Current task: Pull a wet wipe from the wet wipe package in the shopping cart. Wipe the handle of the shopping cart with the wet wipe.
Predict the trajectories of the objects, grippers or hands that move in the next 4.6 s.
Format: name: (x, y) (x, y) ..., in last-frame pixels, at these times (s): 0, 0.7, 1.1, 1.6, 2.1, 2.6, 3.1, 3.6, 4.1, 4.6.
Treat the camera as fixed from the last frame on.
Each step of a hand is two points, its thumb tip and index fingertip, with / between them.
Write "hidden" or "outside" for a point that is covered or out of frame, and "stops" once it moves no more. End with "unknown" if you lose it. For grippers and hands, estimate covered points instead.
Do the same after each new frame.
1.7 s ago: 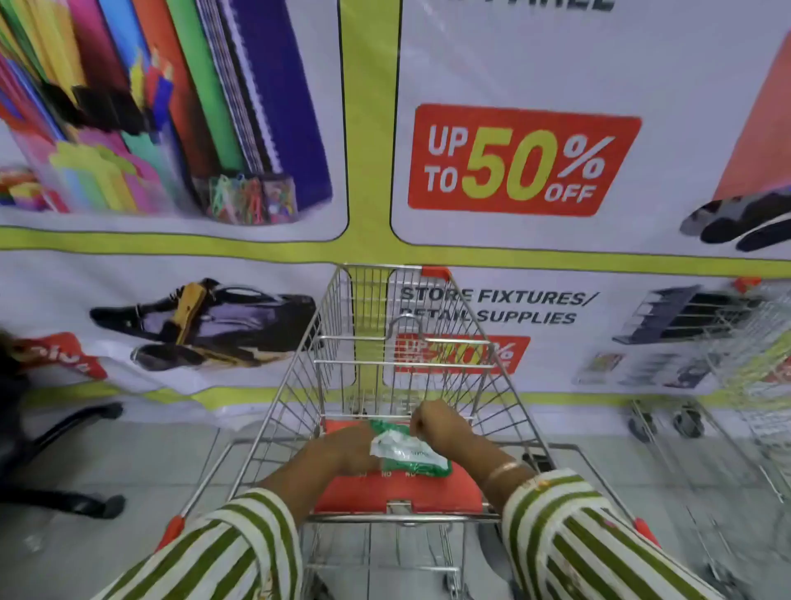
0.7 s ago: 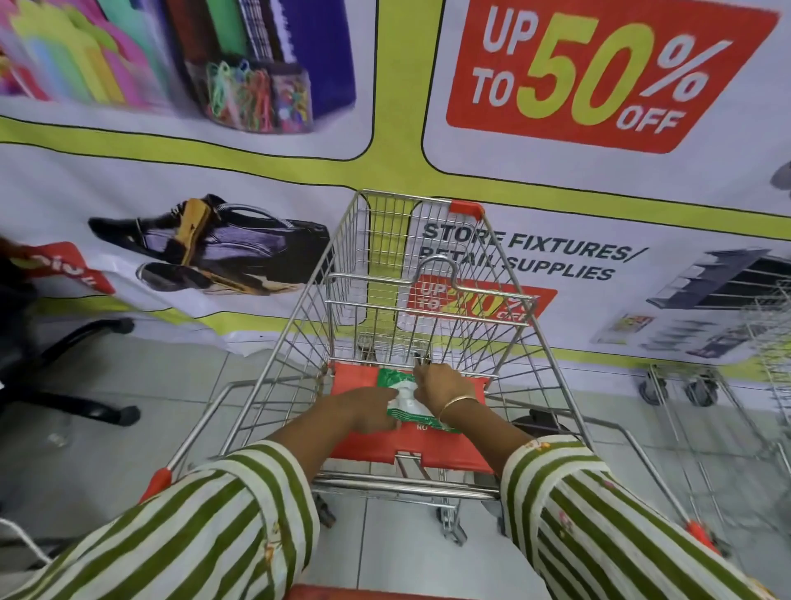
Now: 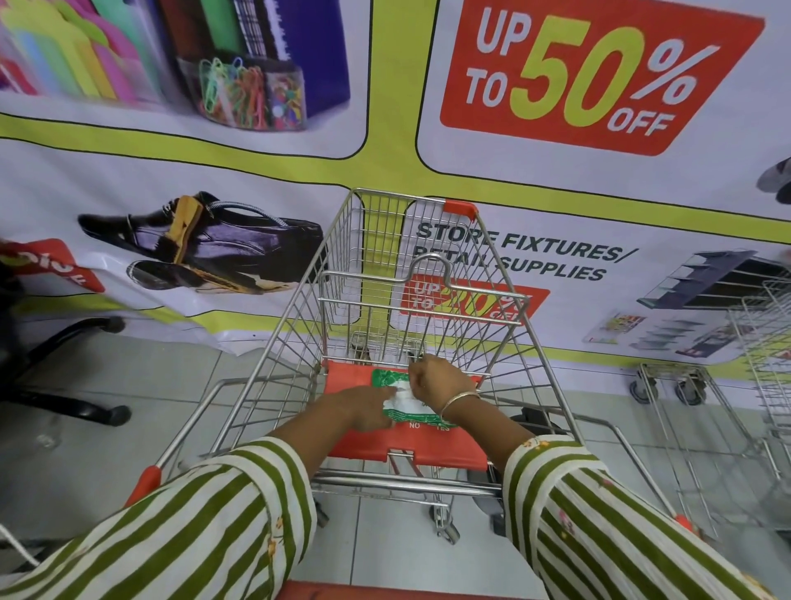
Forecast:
white wet wipe: (405, 392) (410, 376) (437, 353) (420, 454) outside outside outside outside outside (407, 599)
green wet wipe package: (409, 401) (415, 399) (421, 401) (420, 416) stops
left hand: (395, 421)/(396, 384) (395, 422)/(394, 386) (394, 414)/(393, 381) (300, 471)/(305, 419) (272, 542)/(275, 525) (268, 540)/(275, 527) (274, 537)/(277, 523) (277, 541)/(280, 513) outside/(341, 582) outside/(337, 569)
right hand: (421, 379)/(416, 393) (425, 362)/(425, 372) (442, 338)/(422, 338) (420, 450)/(405, 471) outside/(344, 599) outside outside outside/(363, 595) outside/(400, 599) outside/(406, 581)

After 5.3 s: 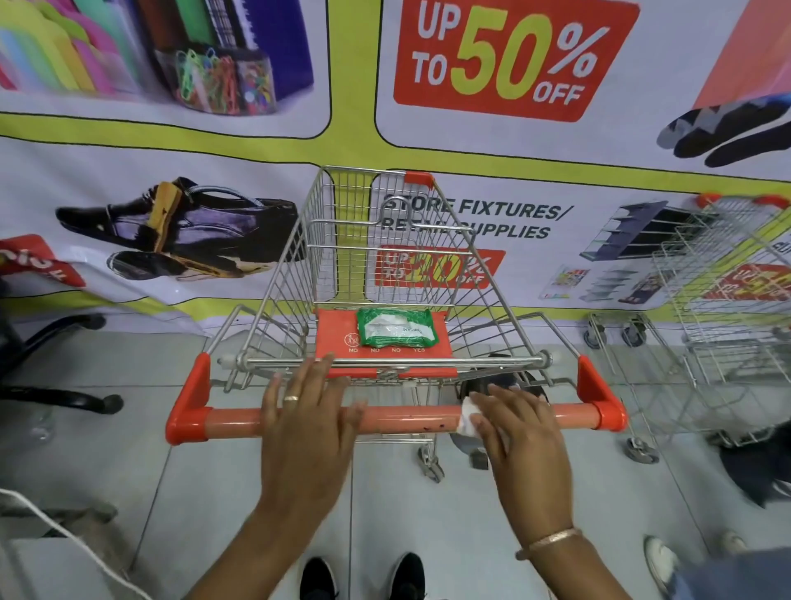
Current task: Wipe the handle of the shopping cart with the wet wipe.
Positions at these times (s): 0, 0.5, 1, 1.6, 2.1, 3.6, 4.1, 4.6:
white wet wipe: (471, 417) (423, 420) (383, 419) (475, 424) (503, 422) (431, 421) (390, 421) (441, 419)
right hand: (483, 413)/(476, 399) (417, 422)/(415, 401) (392, 414)/(385, 404) (479, 425)/(472, 400) (490, 419)/(482, 394) (433, 421)/(428, 397) (406, 428)/(395, 402) (453, 420)/(444, 399)

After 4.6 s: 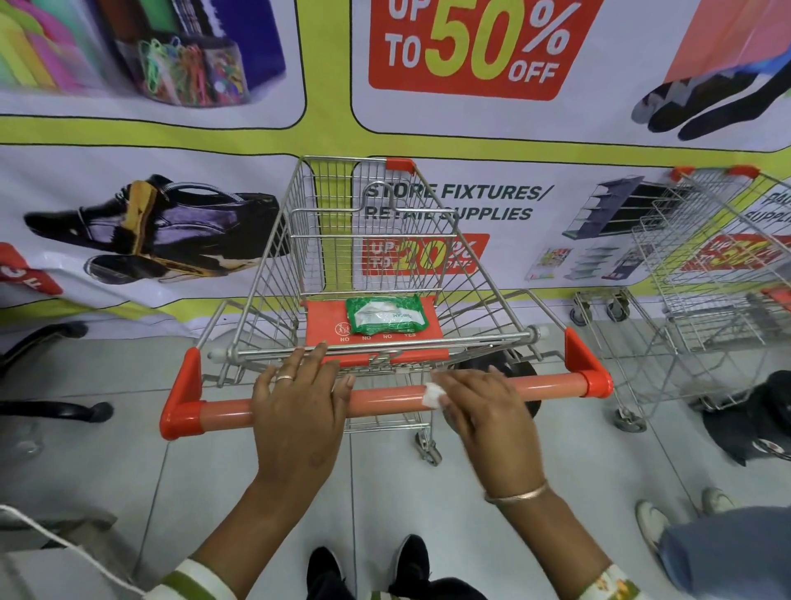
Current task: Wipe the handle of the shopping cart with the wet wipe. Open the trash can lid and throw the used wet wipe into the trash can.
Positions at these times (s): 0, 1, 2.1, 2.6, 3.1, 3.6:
white wet wipe: (434, 395) (522, 384) (771, 334) (636, 353) (612, 336) (583, 314)
left hand: (347, 365)/(335, 374) (353, 376)/(328, 366) (657, 367)/(618, 354) (630, 381)/(602, 377) (623, 362)/(588, 389) (641, 340)/(603, 348)
right hand: (446, 397)/(436, 378) (507, 399)/(495, 373) (739, 342)/(734, 335) (623, 360)/(618, 360) unknown

